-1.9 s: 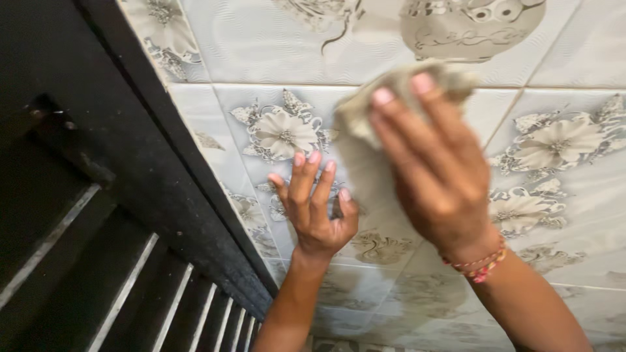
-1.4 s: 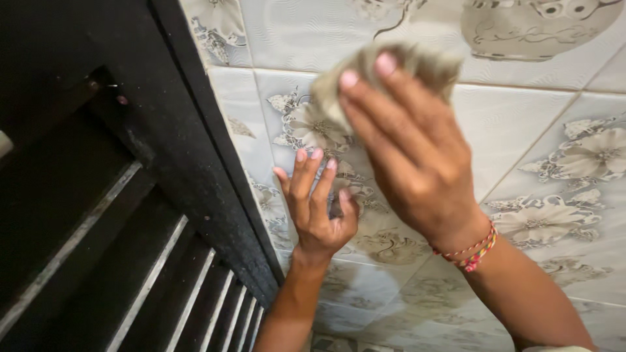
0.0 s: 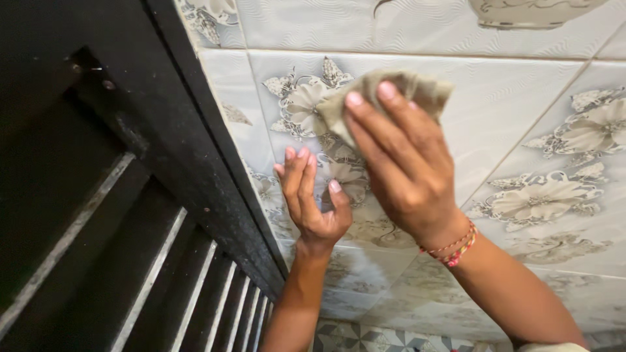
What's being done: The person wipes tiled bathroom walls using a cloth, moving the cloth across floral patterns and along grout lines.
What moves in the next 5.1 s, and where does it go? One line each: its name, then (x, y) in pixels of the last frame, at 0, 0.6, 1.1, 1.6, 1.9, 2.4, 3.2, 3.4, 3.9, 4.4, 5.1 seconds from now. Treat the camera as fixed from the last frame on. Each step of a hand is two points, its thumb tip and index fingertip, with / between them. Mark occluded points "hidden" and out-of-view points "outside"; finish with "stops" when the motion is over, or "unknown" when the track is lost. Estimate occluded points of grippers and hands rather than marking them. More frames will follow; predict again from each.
beige cleaning cloth: (385, 108) (399, 87) (362, 131) (312, 103) (349, 101) (313, 111) (306, 107) (328, 132) (364, 40) (504, 39) (467, 33)
left hand: (330, 182)/(311, 159) (332, 183)/(309, 166) (329, 190)/(299, 173) (329, 189)/(296, 175) (328, 190)/(294, 179) (340, 193)/(300, 184) (346, 190)/(303, 183) (349, 190)/(304, 186) (352, 183)/(314, 167) (369, 163)/(329, 137) (376, 138)/(336, 100)
right hand: (371, 132)/(355, 112) (380, 117)/(363, 98) (355, 166)/(332, 142) (306, 132)/(288, 107) (334, 135)/(312, 121) (309, 142)/(281, 119) (297, 140)/(275, 116) (333, 181)/(309, 155) (337, 84)/(326, 55) (469, 84)/(459, 57) (446, 91)/(425, 52)

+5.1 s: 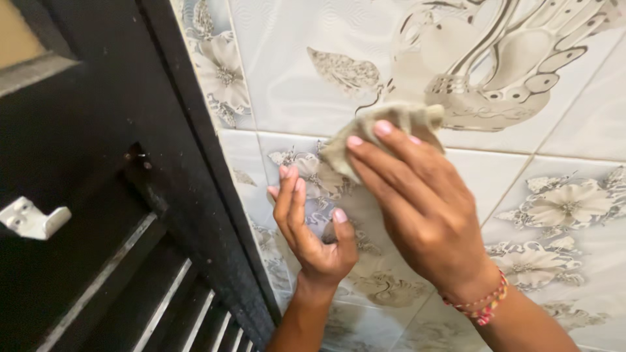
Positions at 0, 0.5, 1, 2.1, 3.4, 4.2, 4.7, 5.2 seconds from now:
beige cleaning cloth: (383, 140) (325, 106) (334, 122) (329, 91) (471, 126) (488, 119) (486, 127) (500, 73)
left hand: (336, 210)/(298, 181) (317, 207)/(274, 183) (308, 213)/(265, 191) (323, 212)/(281, 187) (380, 210)/(347, 175) (401, 213)/(378, 178) (402, 211)/(379, 177) (409, 214)/(389, 180)
right hand: (376, 179)/(352, 153) (309, 141)/(286, 117) (323, 166)/(304, 140) (311, 140)/(295, 109) (429, 168)/(425, 146) (457, 156)/(448, 132) (444, 159)/(434, 138) (457, 113)/(454, 86)

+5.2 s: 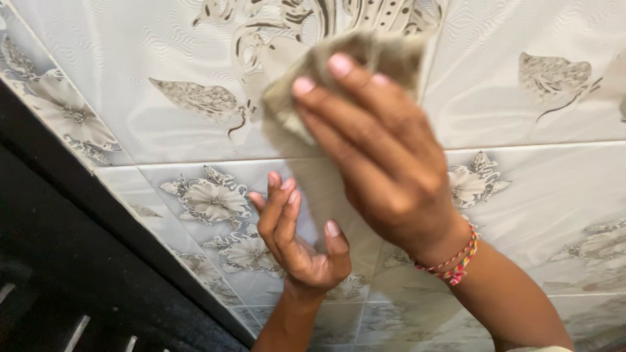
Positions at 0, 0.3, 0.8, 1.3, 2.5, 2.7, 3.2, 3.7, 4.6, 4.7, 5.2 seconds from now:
beige cleaning cloth: (346, 82) (358, 140) (396, 83) (404, 143) (389, 138) (406, 160) (402, 111) (432, 154) (435, 129) (433, 115) (442, 155)
left hand: (327, 221)/(294, 195) (323, 223)/(288, 198) (331, 218)/(296, 191) (344, 220)/(310, 194) (354, 213)/(323, 187) (358, 214)/(328, 187) (353, 216)/(326, 188) (340, 217)/(310, 191) (350, 218)/(326, 191) stops
right hand: (322, 125)/(310, 101) (347, 186)/(328, 167) (367, 121)/(357, 106) (394, 170)/(378, 153) (387, 165)/(365, 149) (393, 191)/(382, 176) (385, 137)/(378, 120) (402, 184)/(403, 168) (410, 161)/(413, 145) (400, 145)/(404, 127) (400, 179)/(409, 163)

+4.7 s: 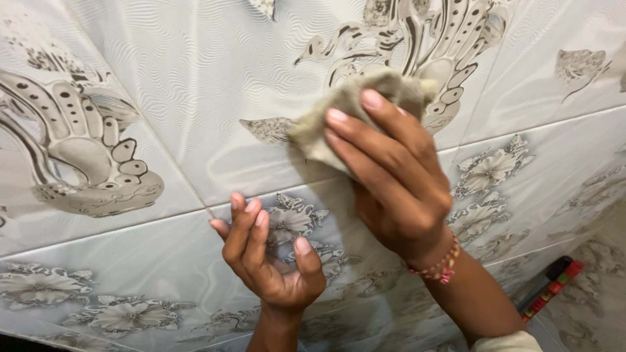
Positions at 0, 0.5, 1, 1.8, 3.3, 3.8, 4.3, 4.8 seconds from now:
beige cleaning cloth: (362, 117) (378, 156) (322, 161) (320, 171) (342, 176) (348, 126) (329, 181) (338, 113)
left hand: (296, 238)/(262, 217) (297, 242)/(263, 220) (300, 242)/(273, 218) (292, 249)/(268, 228) (306, 246)/(289, 225) (292, 248)/(286, 230) (291, 251)/(285, 229) (329, 232)/(321, 208)
right hand: (333, 153)/(333, 134) (340, 185)/(346, 169) (308, 191)/(299, 180) (307, 206)/(295, 196) (331, 198)/(321, 187) (357, 145)/(339, 122) (305, 204)/(309, 189) (318, 141)/(332, 118)

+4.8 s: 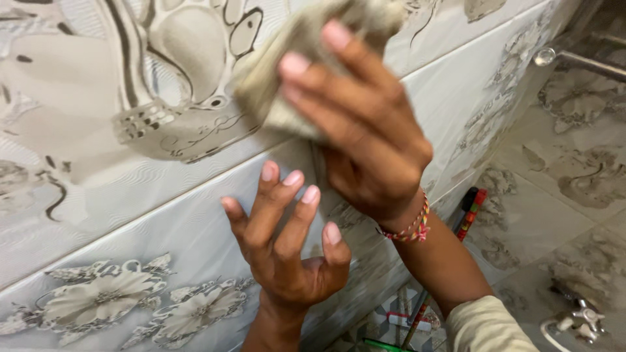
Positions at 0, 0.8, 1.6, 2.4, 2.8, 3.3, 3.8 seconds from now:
beige cleaning cloth: (313, 66) (349, 43) (360, 43) (357, 81) (425, 42) (379, 84) (382, 11)
left hand: (325, 223)/(312, 198) (342, 205)/(309, 185) (359, 189)/(343, 163) (357, 189)/(344, 162) (361, 192)/(347, 164) (360, 194)/(346, 165) (350, 200)/(342, 175)
right hand: (291, 111)/(307, 75) (336, 78)/(335, 55) (361, 76)/(344, 58) (338, 125)/(338, 102) (393, 73)/(402, 52) (370, 116)/(360, 101) (372, 48)/(378, 9)

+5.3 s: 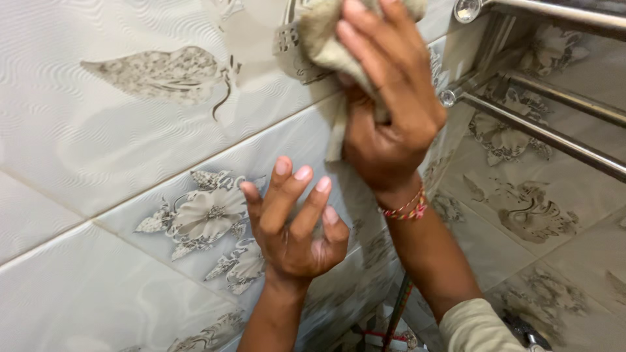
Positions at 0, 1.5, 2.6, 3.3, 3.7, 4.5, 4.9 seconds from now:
beige cleaning cloth: (352, 39) (398, 50) (364, 101) (379, 94) (400, 96) (389, 117) (361, 146)
left hand: (325, 203)/(325, 180) (322, 204)/(334, 184) (322, 207)/(334, 189) (324, 208)/(334, 193) (323, 203)/(334, 189) (328, 210)/(343, 194) (335, 224)/(350, 205)
right hand: (360, 63)/(350, 32) (401, 47)/(400, 18) (368, 119)/(359, 103) (383, 114)/(376, 97) (402, 114)/(391, 91) (383, 132)/(382, 114) (355, 163)/(354, 151)

